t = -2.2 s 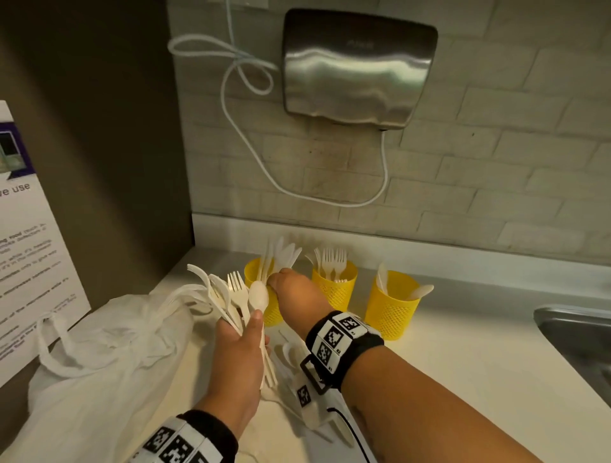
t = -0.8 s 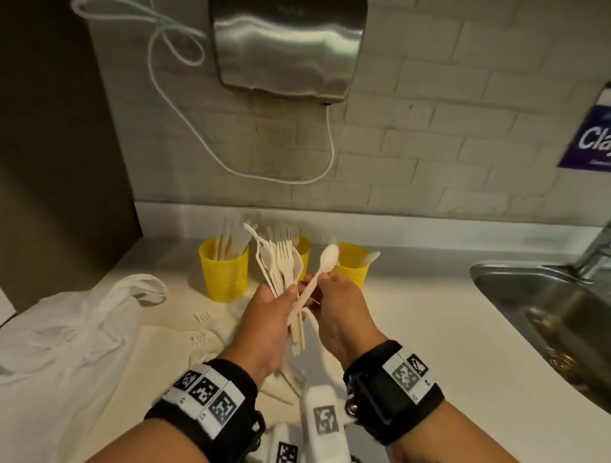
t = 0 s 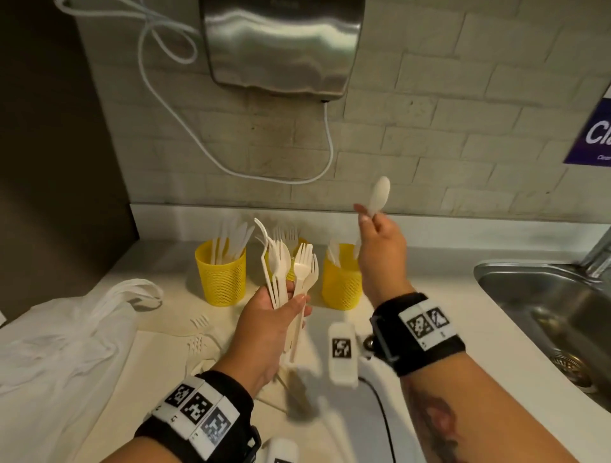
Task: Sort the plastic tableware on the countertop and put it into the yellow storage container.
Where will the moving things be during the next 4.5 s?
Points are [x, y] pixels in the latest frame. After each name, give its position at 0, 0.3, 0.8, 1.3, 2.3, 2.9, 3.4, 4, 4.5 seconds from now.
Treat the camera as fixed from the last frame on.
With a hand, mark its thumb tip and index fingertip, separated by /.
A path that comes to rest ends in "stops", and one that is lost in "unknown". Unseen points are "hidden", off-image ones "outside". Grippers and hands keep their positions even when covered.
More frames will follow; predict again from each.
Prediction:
bunch of white plastic cutlery: [284, 279] [282, 273] [270, 275] [232, 278] [238, 269] [256, 255] [265, 267] [296, 223] [286, 246]
white plastic forks: [303, 282] [301, 278] [303, 282] [311, 269] [293, 251] hidden hidden hidden hidden
white plastic knife: hidden hidden hidden [258, 280] [267, 276] [281, 270] [288, 270] [317, 214] [294, 224]
white plastic spoon: hidden hidden hidden hidden hidden [249, 270] [257, 282] [226, 277] [214, 280]
left hand: [301, 295]/[302, 285] [301, 290]/[299, 280] [297, 297]/[300, 278] [260, 292]/[258, 278] [259, 289]/[266, 279] [259, 279]/[270, 268] [264, 287]/[265, 278] [232, 275]/[240, 274] [223, 280]/[227, 274]
right hand: [365, 213]/[352, 214] [362, 253]/[363, 235] [292, 277]/[278, 277] [309, 268]/[299, 260] [259, 271]/[253, 288] [256, 275]/[260, 281] [265, 273]/[265, 275] [299, 212]/[296, 218] [290, 233]/[288, 231]

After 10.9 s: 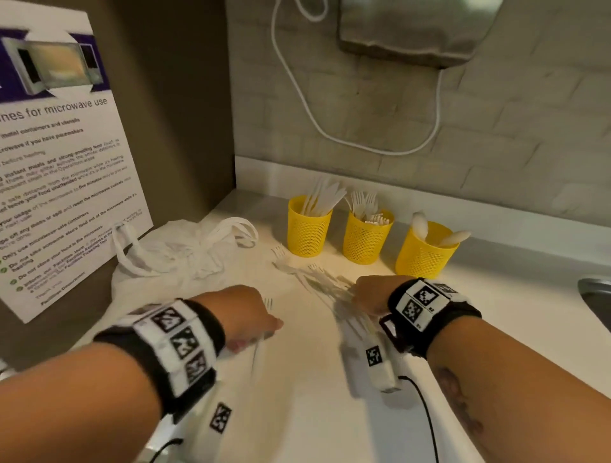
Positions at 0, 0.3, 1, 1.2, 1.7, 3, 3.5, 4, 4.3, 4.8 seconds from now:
bunch of white and cream cutlery: [329, 289] [329, 283] [332, 284] [332, 286] [369, 296] [333, 288] [356, 261] [450, 150] [421, 164] [394, 201]
left hand: [283, 319]/[263, 331] [292, 308]/[297, 308] [282, 294]/[285, 295] [285, 291]/[291, 254] [297, 286]/[287, 284] [279, 288]/[274, 275] [311, 278]/[320, 274] [340, 194]/[381, 230] [339, 209]/[361, 248] [350, 178]/[371, 203]
right hand: [359, 304]/[369, 317] [318, 313]/[344, 304] [340, 302]/[345, 297] [338, 309]/[347, 303] [381, 319]/[384, 315] [342, 311]/[346, 310] [345, 301]/[352, 286] [378, 185]/[390, 175] [353, 212]/[356, 201] [340, 251]/[341, 235]

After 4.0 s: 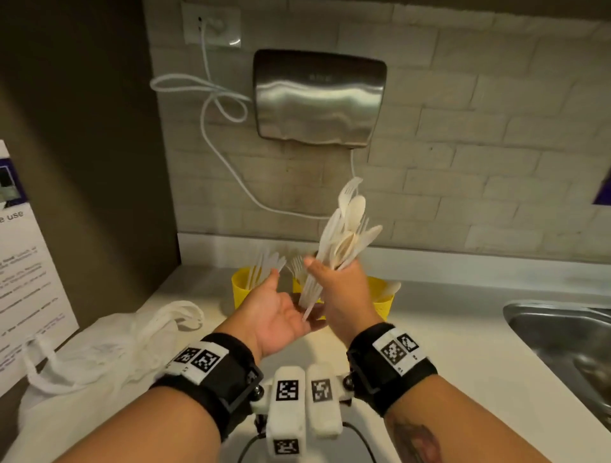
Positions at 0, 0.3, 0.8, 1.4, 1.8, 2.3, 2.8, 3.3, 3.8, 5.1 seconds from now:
bunch of white and cream cutlery: [336, 246] [317, 258] [306, 292] [279, 262] [286, 256] [288, 272] [281, 272] [278, 282] [286, 278] [280, 268]
pair of white plastic spoons: hidden hidden hidden hidden [307, 250] [313, 278] [314, 282] [353, 263] [378, 281] [364, 280]
small bunch of white plastic forks: hidden hidden hidden hidden hidden hidden hidden [289, 286] [303, 286] [312, 264]
left hand: [276, 268]/[319, 296] [277, 283]/[305, 315] [281, 254]/[306, 272] [306, 270]/[292, 255] [309, 283]/[306, 273] [302, 290]/[306, 297] [294, 291]/[304, 287] [291, 300]/[297, 308] [304, 298]/[309, 302] [292, 289]/[300, 288]
right hand: [306, 259]/[315, 248] [287, 287]/[289, 276] [281, 326]/[280, 310] [284, 331]/[287, 311] [298, 326]/[269, 288] [302, 283]/[300, 287] [295, 278]/[298, 289] [356, 259]/[349, 253] [372, 281]/[389, 266] [309, 273]/[298, 272]

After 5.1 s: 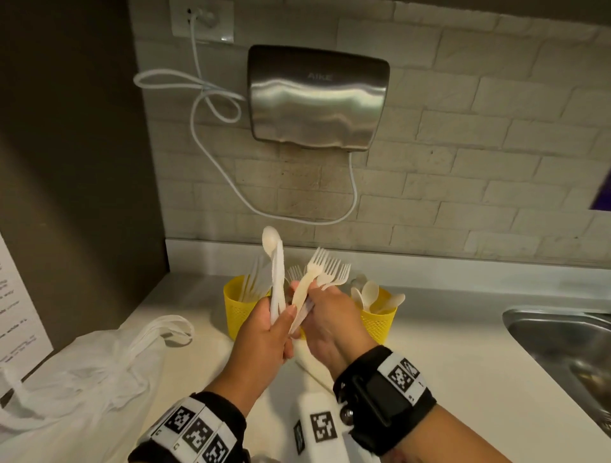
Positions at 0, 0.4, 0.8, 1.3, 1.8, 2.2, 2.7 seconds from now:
bunch of white and cream cutlery: [278, 282] [266, 282] [266, 276] [260, 276] [264, 277] [276, 267] [297, 283]
small bunch of white plastic forks: [317, 284] [342, 239] [339, 260] [310, 290] stops
left hand: [292, 305]/[300, 303] [275, 306]/[279, 317] [277, 299]/[275, 311] [271, 298]/[269, 310] [273, 297]/[275, 308] [271, 287]/[290, 289] [286, 297]/[296, 297]
right hand: [309, 286]/[297, 285] [326, 240]/[325, 235] [317, 269]/[339, 252] [301, 265]/[331, 251] [313, 275]/[317, 266] [270, 278]/[265, 307] [300, 281]/[285, 275]

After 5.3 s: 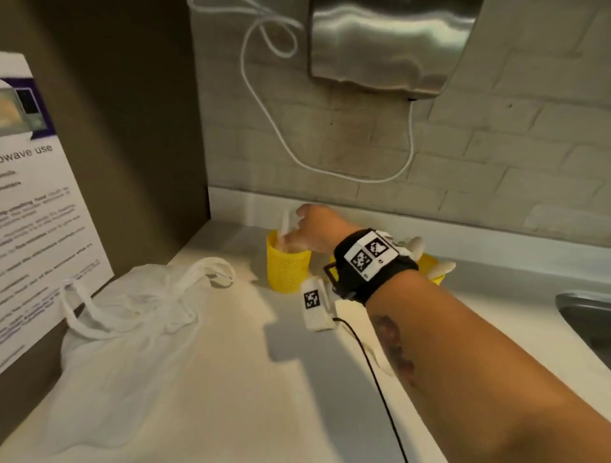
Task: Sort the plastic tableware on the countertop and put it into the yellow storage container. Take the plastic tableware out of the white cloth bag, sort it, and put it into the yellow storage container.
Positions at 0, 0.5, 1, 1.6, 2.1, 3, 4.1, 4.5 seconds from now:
white cloth bag: [129, 348] [129, 348] [129, 348] [129, 348] [129, 348] [285, 389] [363, 409] [357, 363]

